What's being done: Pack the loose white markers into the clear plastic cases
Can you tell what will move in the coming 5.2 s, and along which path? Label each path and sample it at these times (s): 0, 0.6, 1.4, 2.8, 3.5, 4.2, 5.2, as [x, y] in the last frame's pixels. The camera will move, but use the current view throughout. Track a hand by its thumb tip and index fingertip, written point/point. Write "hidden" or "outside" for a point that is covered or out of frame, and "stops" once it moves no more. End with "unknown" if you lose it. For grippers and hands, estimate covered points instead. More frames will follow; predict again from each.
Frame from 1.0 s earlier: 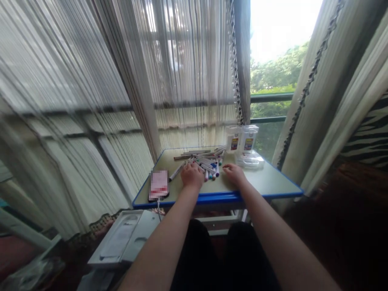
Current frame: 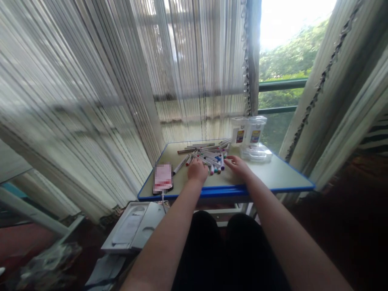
clear hinged plastic case: [256, 153] [256, 153] [256, 153] [256, 153] [256, 153] [245, 156] [203, 141]
left hand: [204, 165]/[204, 165] [196, 165]/[201, 162] [202, 165]/[206, 165] [208, 156]/[210, 155] [214, 147]/[214, 147] [206, 144]/[205, 147] [200, 133]/[206, 132]
right hand: [224, 162]/[224, 159] [225, 166]/[224, 163] [226, 165]/[224, 164] [226, 166]/[224, 164] [246, 160]/[253, 153] [245, 164]/[244, 153] [211, 151]/[207, 143]

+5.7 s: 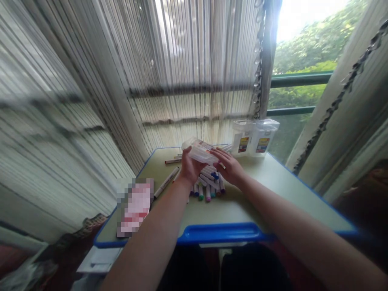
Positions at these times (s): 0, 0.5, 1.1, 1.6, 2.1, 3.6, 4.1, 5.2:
clear hinged plastic case: [201, 152] [201, 148] [210, 154] [189, 153] [176, 166] [172, 173] stops
white marker with green band: hidden hidden hidden hidden hidden hidden [208, 158] [205, 165]
left hand: [190, 146]/[203, 144] [202, 148]/[189, 141] [206, 158]/[200, 143] [165, 143]/[181, 138] [171, 156]/[194, 170] [177, 147]/[188, 148] [174, 148]/[185, 145] [177, 150]/[190, 147]
right hand: [214, 165]/[208, 152] [215, 162]/[210, 154] [219, 161]/[217, 148] [222, 157]/[220, 148] [212, 166]/[208, 156] [218, 165]/[218, 170] [216, 163]/[215, 161] [209, 172]/[206, 170]

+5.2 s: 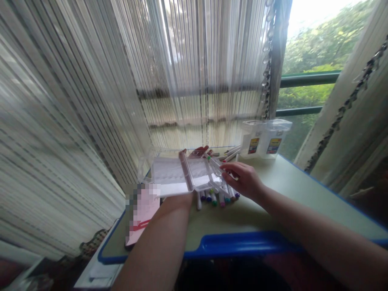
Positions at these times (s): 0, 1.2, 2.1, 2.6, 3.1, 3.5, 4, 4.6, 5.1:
left hand: [186, 151]/[200, 147] [186, 149]/[201, 148] [188, 149]/[203, 148] [195, 148]/[209, 147] [193, 148]/[206, 148] [190, 149]/[204, 147] [192, 149]/[206, 147] stops
right hand: [223, 174]/[219, 171] [218, 180]/[215, 174] [216, 179]/[212, 168] [220, 172]/[221, 174] [221, 171]/[222, 176] [222, 168]/[226, 170] [221, 171]/[219, 163] [221, 170]/[218, 163] [218, 171]/[221, 173]

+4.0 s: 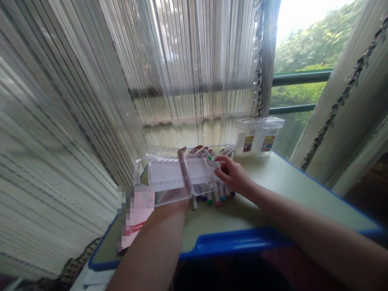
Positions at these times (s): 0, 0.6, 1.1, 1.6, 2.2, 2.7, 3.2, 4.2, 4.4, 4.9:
white marker with green band: [215, 166] [214, 167] [213, 169] [212, 169] [209, 170] [208, 168] [206, 166] [211, 167] [209, 167] [213, 164]
right hand: [216, 171]/[214, 163] [216, 170]/[213, 163] [213, 171]/[216, 173] [213, 181]/[210, 170] [213, 190]/[205, 171] [212, 188]/[206, 170] [211, 181]/[212, 154] [210, 181]/[212, 167] [211, 177]/[215, 174] [218, 169]/[218, 173]

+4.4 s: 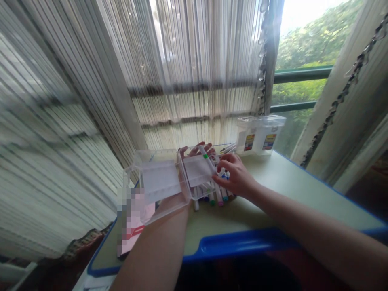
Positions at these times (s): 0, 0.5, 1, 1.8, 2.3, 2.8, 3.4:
right hand: [214, 176]/[218, 173] [221, 168]/[221, 172] [223, 165]/[223, 174] [216, 169]/[219, 182] [212, 173]/[217, 182] [209, 176]/[217, 182] [211, 173]/[214, 171]

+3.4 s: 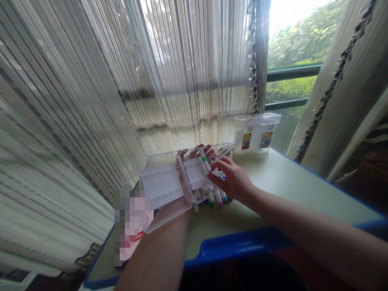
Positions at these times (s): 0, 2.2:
clear hinged plastic case: [182, 183] [174, 182]
left hand: [188, 150]/[202, 146] [181, 151]/[193, 144]
right hand: [209, 175]/[211, 173] [210, 189]/[208, 187]

